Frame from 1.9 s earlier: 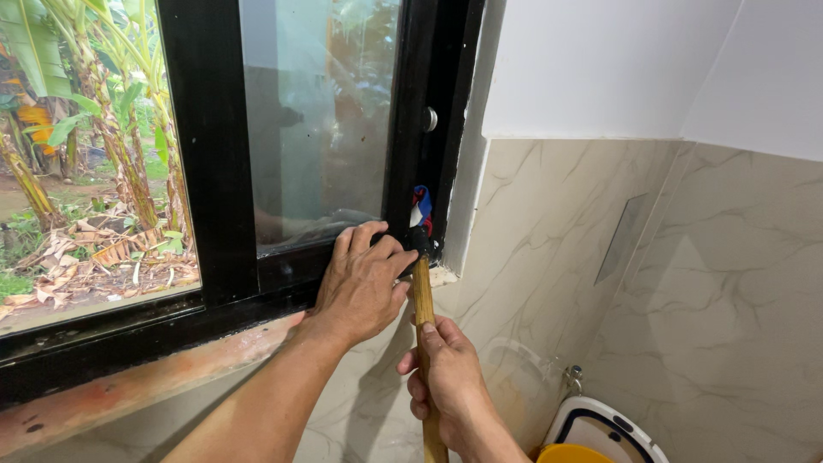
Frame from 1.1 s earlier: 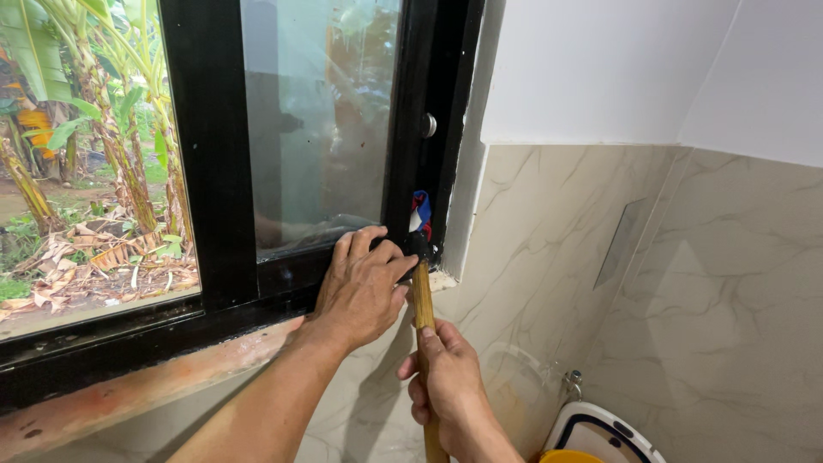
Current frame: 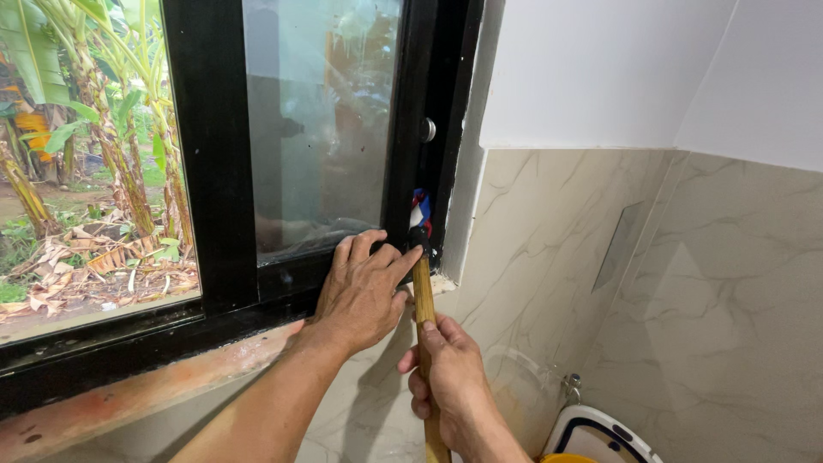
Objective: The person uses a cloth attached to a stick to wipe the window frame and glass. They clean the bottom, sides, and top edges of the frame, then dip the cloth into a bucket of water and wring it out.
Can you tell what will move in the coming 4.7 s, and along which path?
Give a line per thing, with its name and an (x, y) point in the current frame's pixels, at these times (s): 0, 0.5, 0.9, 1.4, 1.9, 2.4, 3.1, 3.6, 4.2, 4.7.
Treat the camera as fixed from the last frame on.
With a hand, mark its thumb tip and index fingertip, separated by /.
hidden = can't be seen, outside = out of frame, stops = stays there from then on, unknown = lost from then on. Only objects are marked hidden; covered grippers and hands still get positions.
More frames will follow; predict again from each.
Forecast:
wooden stick with red, white and blue cloth: (423, 293) (425, 297) (424, 298) (425, 286) (428, 268) (427, 295) (428, 277) (428, 279) (431, 290) (439, 293)
left hand: (405, 296)/(418, 246) (406, 294)/(413, 253) (405, 296)/(412, 258) (403, 296)/(414, 244) (396, 299)/(411, 223) (406, 294)/(415, 264) (403, 294)/(420, 232) (406, 291)/(419, 239) (409, 296)/(415, 248) (416, 293)/(418, 252)
right hand: (428, 319)/(413, 316) (433, 327)/(416, 324) (432, 326)/(414, 321) (434, 318)/(414, 311) (437, 291)/(420, 288) (436, 322)/(419, 317) (438, 305)/(414, 302) (437, 308)/(415, 305) (440, 323)/(421, 320) (450, 331)/(433, 322)

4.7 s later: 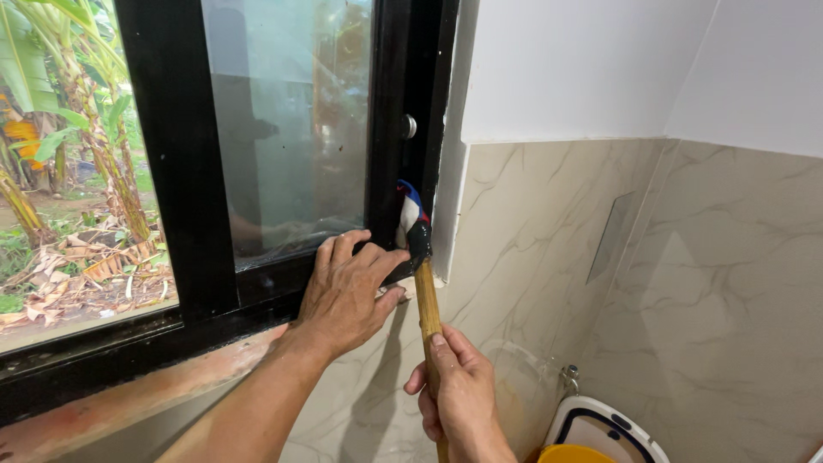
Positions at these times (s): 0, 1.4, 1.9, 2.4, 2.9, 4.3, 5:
wooden stick with red, white and blue cloth: (426, 295) (426, 293) (430, 278) (434, 287) (429, 296) (427, 314) (425, 302)
left hand: (402, 295)/(403, 254) (395, 312)/(399, 257) (396, 300)/(400, 250) (395, 299)/(399, 260) (394, 301)/(397, 269) (394, 303)/(416, 254) (395, 305)/(421, 261)
right hand: (437, 332)/(421, 323) (432, 330)/(417, 325) (439, 313)/(421, 308) (442, 325)/(425, 320) (438, 333)/(421, 327) (436, 344)/(417, 342) (430, 335)/(418, 332)

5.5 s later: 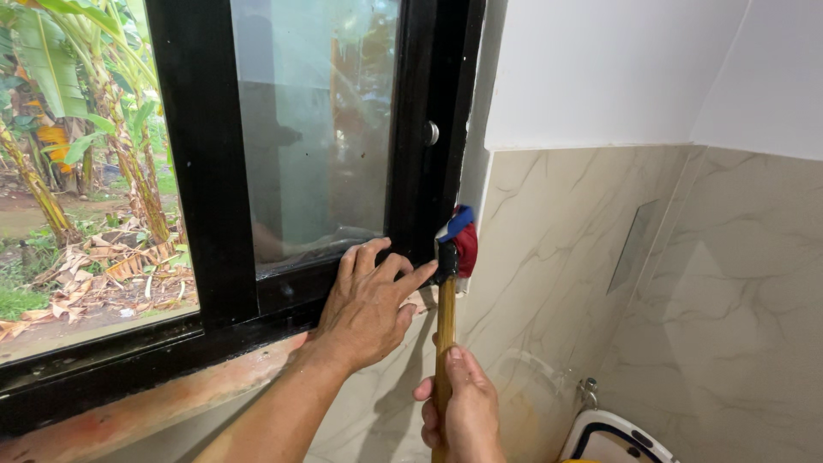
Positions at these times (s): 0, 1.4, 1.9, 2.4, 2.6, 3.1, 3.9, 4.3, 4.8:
wooden stick with red, white and blue cloth: (446, 313) (452, 312) (442, 297) (432, 297) (429, 297) (432, 281) (429, 280) (429, 291) (431, 291)
left hand: (412, 309)/(435, 263) (415, 306)/(425, 245) (416, 306)/(438, 248) (417, 309)/(443, 260) (421, 309)/(440, 258) (411, 309)/(431, 236) (409, 311)/(418, 240) (414, 310)/(421, 252) (415, 308)/(423, 262)
right hand: (455, 339)/(434, 332) (457, 337)/(462, 315) (451, 317)/(445, 294) (439, 316)/(430, 300) (437, 344)/(430, 330) (437, 328)/(434, 309) (433, 327)/(431, 309) (434, 341)/(430, 325) (433, 340)/(429, 321)

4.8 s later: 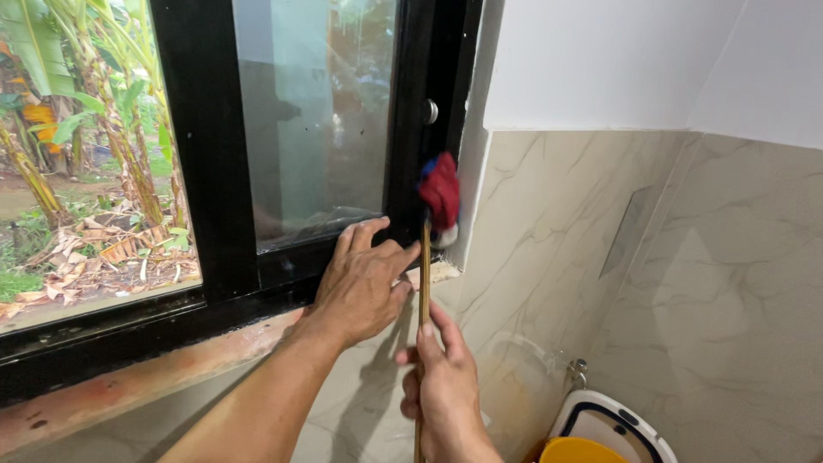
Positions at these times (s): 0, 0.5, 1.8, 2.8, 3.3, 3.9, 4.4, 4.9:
wooden stick with red, white and blue cloth: (426, 270) (424, 281) (437, 292) (427, 290) (385, 293) (364, 299) (377, 294) (335, 301)
left hand: (409, 286)/(418, 241) (409, 291)/(416, 251) (384, 254)/(356, 231) (370, 274)/(362, 247) (315, 268)/(313, 257) (255, 263)/(152, 209) (247, 259)/(152, 212) (239, 265)/(157, 217)
right hand: (426, 318)/(423, 300) (424, 329)/(421, 314) (461, 320)/(424, 338) (453, 341)/(452, 303) (403, 325)/(395, 283) (383, 331)/(378, 292) (386, 317)/(380, 271) (351, 328)/(342, 279)

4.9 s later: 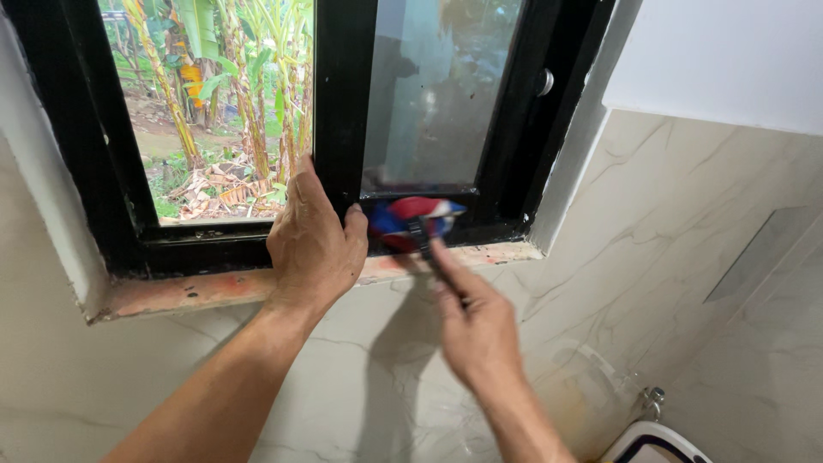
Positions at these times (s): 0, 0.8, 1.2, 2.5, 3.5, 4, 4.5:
wooden stick with red, white and blue cloth: (430, 255) (460, 254) (410, 256) (470, 230) (460, 233) (455, 233) (429, 233)
left hand: (354, 207)/(302, 154) (348, 199)/(302, 163) (352, 193)/(305, 160) (351, 202)/(308, 166) (358, 204)/(310, 168) (357, 205)/(308, 168) (361, 201)/(308, 175)
right hand: (440, 282)/(439, 236) (467, 279)/(467, 235) (429, 292)/(424, 248) (472, 251)/(473, 208) (471, 259)/(476, 216) (453, 265)/(458, 219) (432, 260)/(439, 212)

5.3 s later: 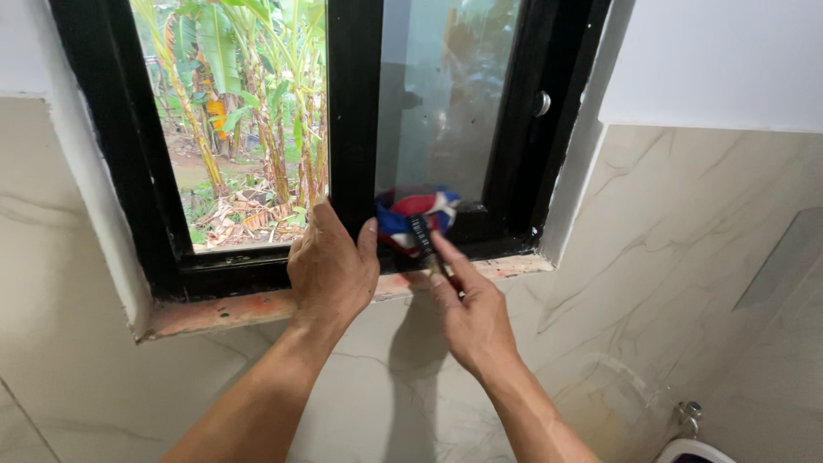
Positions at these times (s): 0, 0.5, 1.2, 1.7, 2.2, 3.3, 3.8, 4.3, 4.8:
wooden stick with red, white and blue cloth: (428, 252) (417, 223) (423, 179) (451, 185) (479, 200) (460, 252) (457, 260) (437, 260) (434, 260)
black-framed sliding glass window panel: (433, 90) (433, 90) (433, 90) (433, 90) (433, 90) (434, 85) (423, 92) (391, 81) (383, 82)
left hand: (373, 224)/(328, 206) (367, 227)/(323, 207) (370, 228)/(328, 209) (382, 198)/(328, 179) (384, 211)/(327, 182) (380, 210)/(325, 184) (368, 216)/(314, 186) (331, 219)/(276, 159) (325, 215)/(297, 179)
right hand: (441, 273)/(446, 227) (420, 240)/(426, 190) (424, 202)/(435, 151) (450, 206)/(465, 162) (476, 217)/(492, 176) (457, 266)/(458, 258) (457, 277)/(457, 270) (441, 280)/(434, 279) (436, 279)/(434, 278)

